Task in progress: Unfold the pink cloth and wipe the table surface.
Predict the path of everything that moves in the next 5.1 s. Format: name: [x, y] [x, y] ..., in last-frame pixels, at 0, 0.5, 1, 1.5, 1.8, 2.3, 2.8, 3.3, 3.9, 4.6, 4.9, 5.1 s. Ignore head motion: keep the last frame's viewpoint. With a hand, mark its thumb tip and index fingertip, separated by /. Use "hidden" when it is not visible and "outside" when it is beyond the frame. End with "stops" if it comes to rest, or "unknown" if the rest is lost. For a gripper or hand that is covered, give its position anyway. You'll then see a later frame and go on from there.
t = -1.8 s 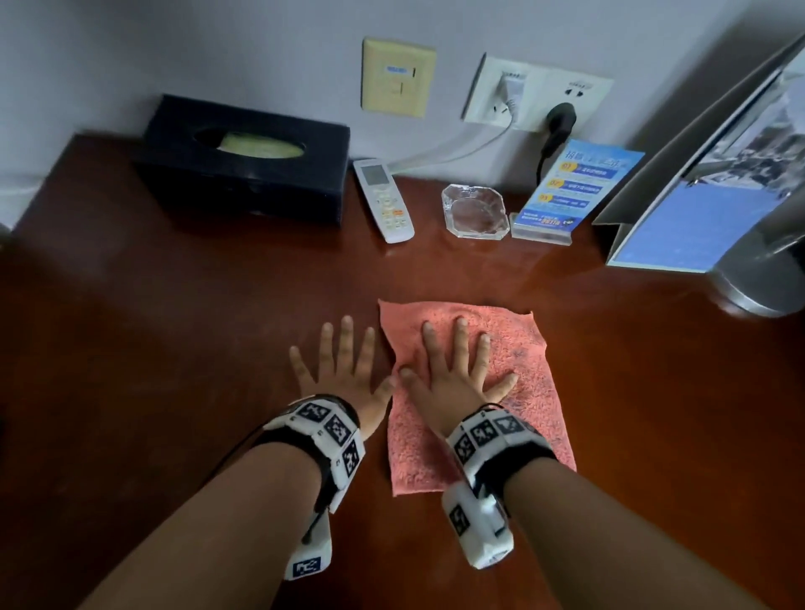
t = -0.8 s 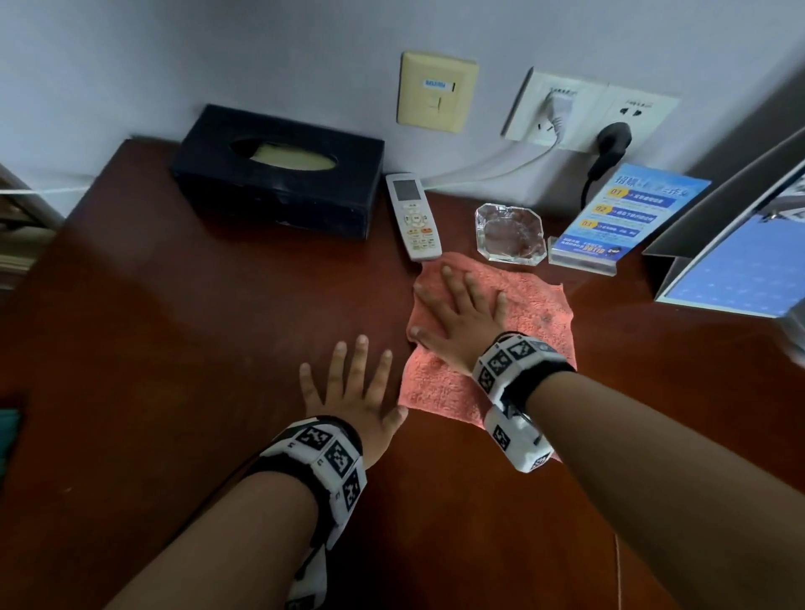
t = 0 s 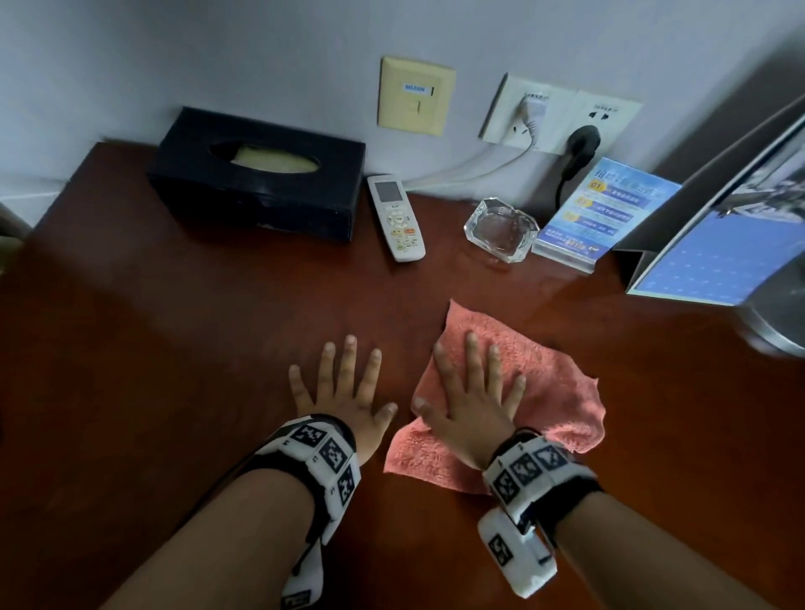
pink cloth: [497, 400] [497, 364] [498, 354] [533, 346] [557, 361] [537, 393] [529, 606] [551, 496] outside outside outside outside
left hand: [394, 399]/[374, 349] [395, 399]/[373, 350] [394, 400]/[374, 350] [395, 399]/[375, 350] [395, 400]/[375, 351] [393, 397]/[372, 347] [427, 460]/[414, 392] [433, 580]/[401, 501] [433, 581]/[399, 503] [428, 575]/[399, 500] [436, 580]/[401, 501] [437, 579]/[402, 502]
right hand: [413, 399]/[435, 342] [415, 348]/[430, 298] [421, 330]/[437, 283] [472, 329]/[489, 287] [494, 335]/[514, 293] [463, 367]/[485, 319] outside/[451, 516] [477, 462]/[493, 403] outside/[475, 547] outside/[444, 573] outside/[580, 575] outside/[646, 576]

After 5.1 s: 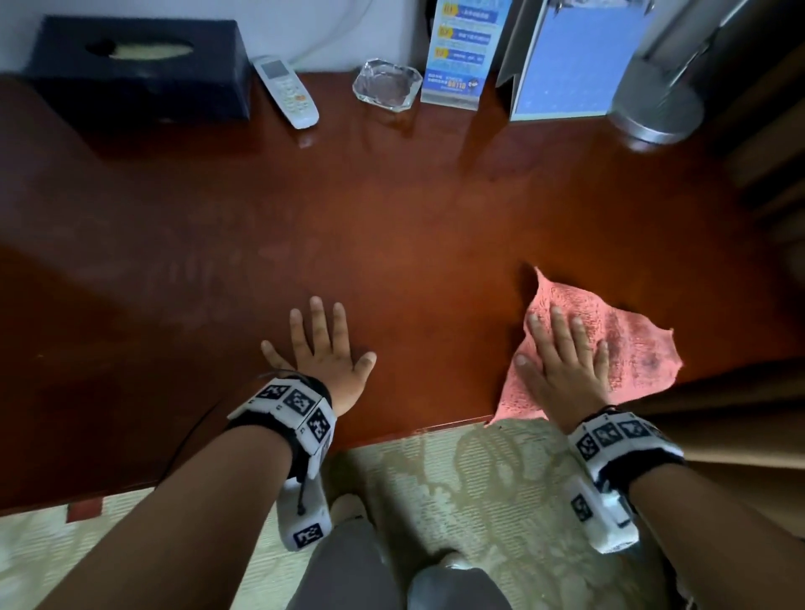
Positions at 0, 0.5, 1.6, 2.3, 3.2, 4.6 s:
pink cloth: [584, 353] [489, 355] [461, 193] [473, 221] [497, 185] [501, 173]
left hand: [373, 346]/[337, 306] [371, 346]/[337, 302] [419, 246]/[400, 220] [421, 240]/[404, 213] [418, 250]/[397, 224] [423, 243]/[398, 215]
right hand: [523, 353]/[535, 311] [413, 344]/[431, 298] [405, 171]/[407, 136] [416, 210]/[401, 175] [449, 159]/[454, 129] [460, 153]/[464, 121]

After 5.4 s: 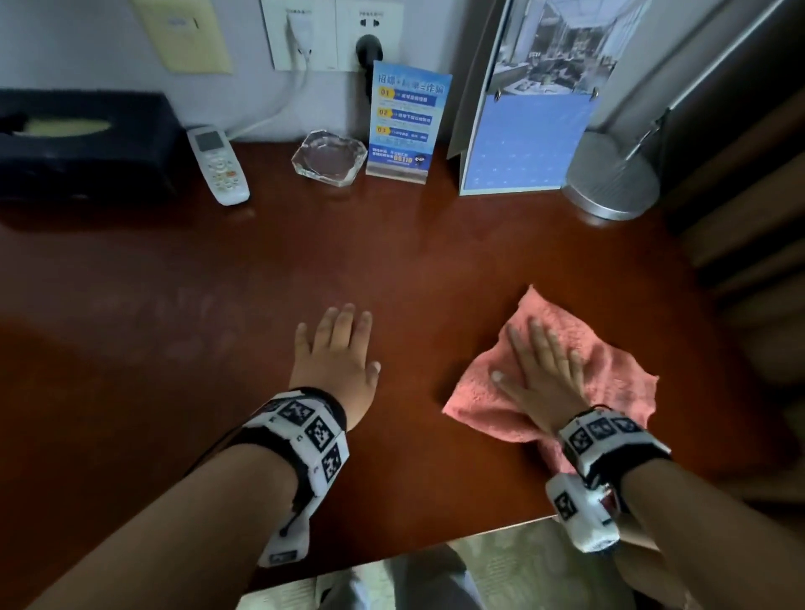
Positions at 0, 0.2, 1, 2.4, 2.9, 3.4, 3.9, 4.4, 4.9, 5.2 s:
pink cloth: [553, 381] [517, 395] [508, 374] [515, 302] [479, 268] [470, 296] [534, 273] [497, 377] [501, 422] [465, 446]
left hand: [378, 354]/[367, 305] [377, 369]/[367, 319] [401, 364]/[387, 321] [400, 360]/[383, 340] [397, 376]/[383, 335] [400, 363]/[379, 348] [398, 376]/[384, 334] [402, 360]/[394, 317] [484, 447]/[477, 390] [449, 478]/[437, 417]
right hand: [490, 369]/[511, 323] [449, 381]/[470, 337] [451, 339]/[467, 297] [465, 295]/[472, 253] [420, 256]/[435, 224] [410, 309]/[406, 265] [484, 247]/[504, 217] [429, 387]/[427, 337] [503, 463]/[522, 399] [459, 498]/[476, 423]

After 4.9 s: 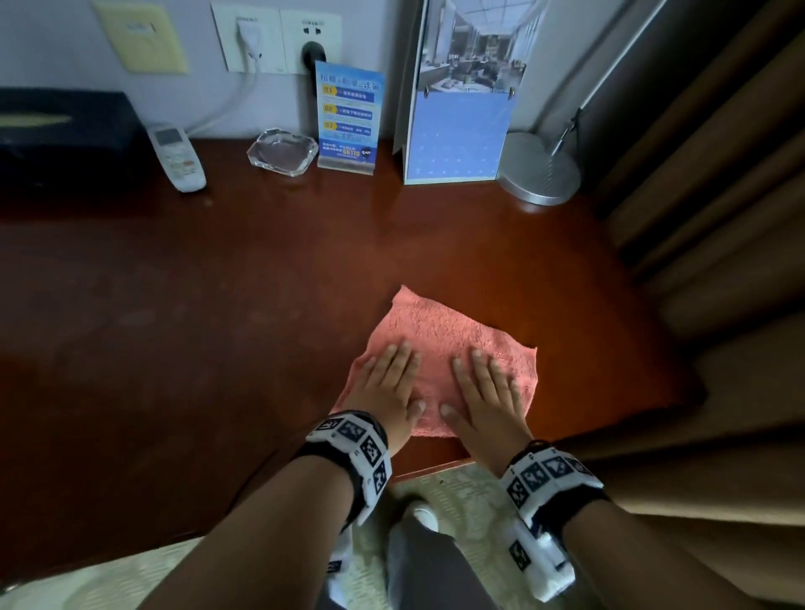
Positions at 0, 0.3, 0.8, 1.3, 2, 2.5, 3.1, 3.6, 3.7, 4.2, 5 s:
pink cloth: [438, 371] [405, 393] [285, 422] [286, 329] [387, 343] [462, 371] [459, 402] [550, 379] [541, 378] [476, 254] [463, 266]
left hand: [423, 394]/[417, 346] [390, 421]/[380, 369] [261, 450]/[257, 401] [304, 327]/[281, 285] [409, 354]/[381, 310] [395, 336]/[391, 298] [398, 316]/[395, 280] [399, 272]/[391, 240] [398, 271]/[389, 238] [396, 276]/[385, 242] [398, 275]/[385, 245]
right hand: [437, 403]/[458, 352] [398, 436]/[417, 376] [296, 502]/[298, 427] [301, 394]/[309, 340] [418, 383]/[418, 347] [402, 390]/[414, 341] [390, 419]/[412, 383] [491, 380]/[508, 353] [482, 380]/[505, 360] [428, 257]/[435, 220] [411, 274]/[407, 236]

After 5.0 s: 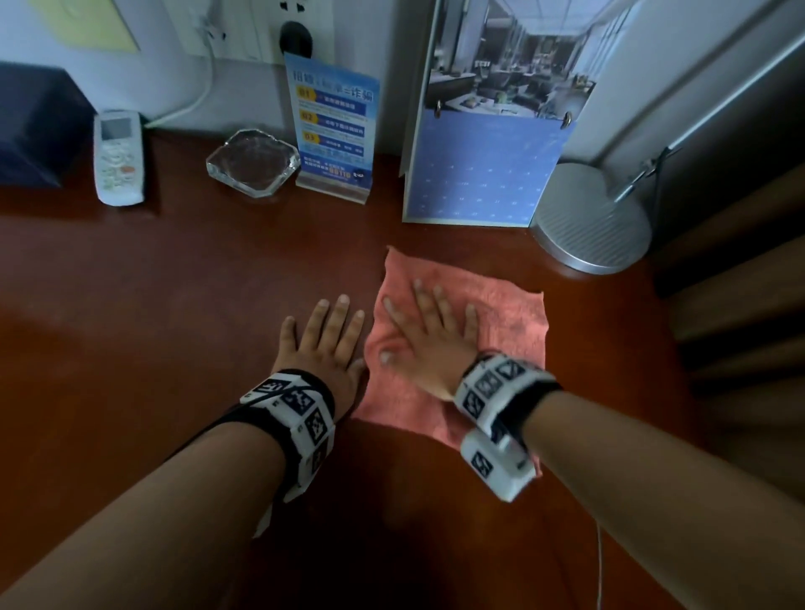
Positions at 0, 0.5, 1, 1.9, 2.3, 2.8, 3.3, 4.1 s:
pink cloth: [453, 352] [543, 322] [436, 311] [482, 390] [453, 512] [515, 607] [679, 558] [607, 402]
left hand: [361, 354]/[355, 307] [363, 355]/[355, 307] [363, 356]/[351, 308] [362, 350]/[355, 305] [367, 350]/[360, 302] [443, 403]/[448, 347] [476, 402]/[470, 349] [476, 403]/[470, 350]
right hand: [381, 352]/[388, 297] [491, 294]/[516, 258] [370, 309]/[366, 265] [411, 383]/[427, 329] [372, 524]/[377, 449] [423, 583]/[453, 504] [623, 511]/[659, 467] [548, 366]/[574, 329]

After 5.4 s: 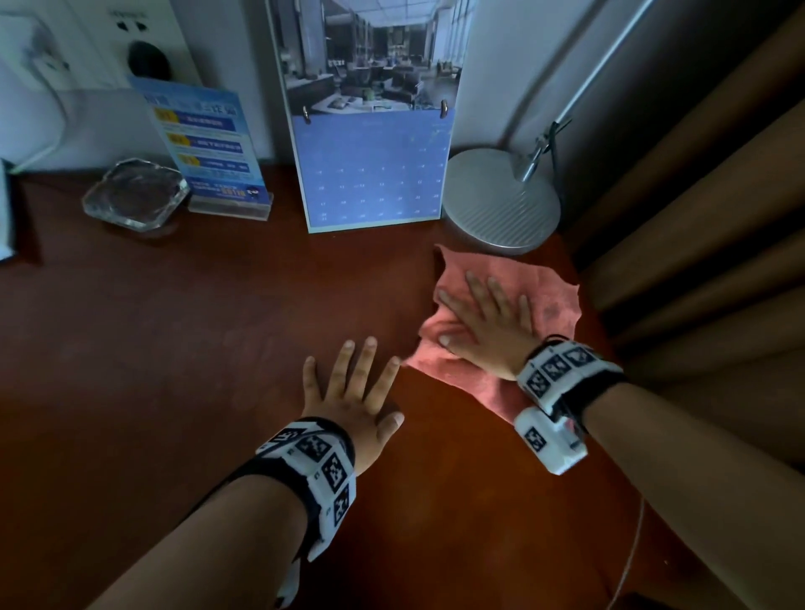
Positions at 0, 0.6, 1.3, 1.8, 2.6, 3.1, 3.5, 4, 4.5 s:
pink cloth: [501, 330] [539, 332] [599, 453] [586, 566] outside outside [263, 589] [261, 535] [13, 502]
left hand: [400, 411]/[392, 355] [401, 409]/[391, 356] [398, 403]/[391, 352] [301, 536]/[325, 495] outside outside [273, 572]/[271, 498] [258, 533]/[258, 467] outside
right hand: [438, 334]/[440, 286] [485, 315]/[513, 274] [532, 425]/[559, 379] [518, 546]/[542, 508] outside/[129, 589] outside/[237, 577] [279, 588]/[327, 496] [223, 550]/[294, 453] [15, 516]/[69, 423]

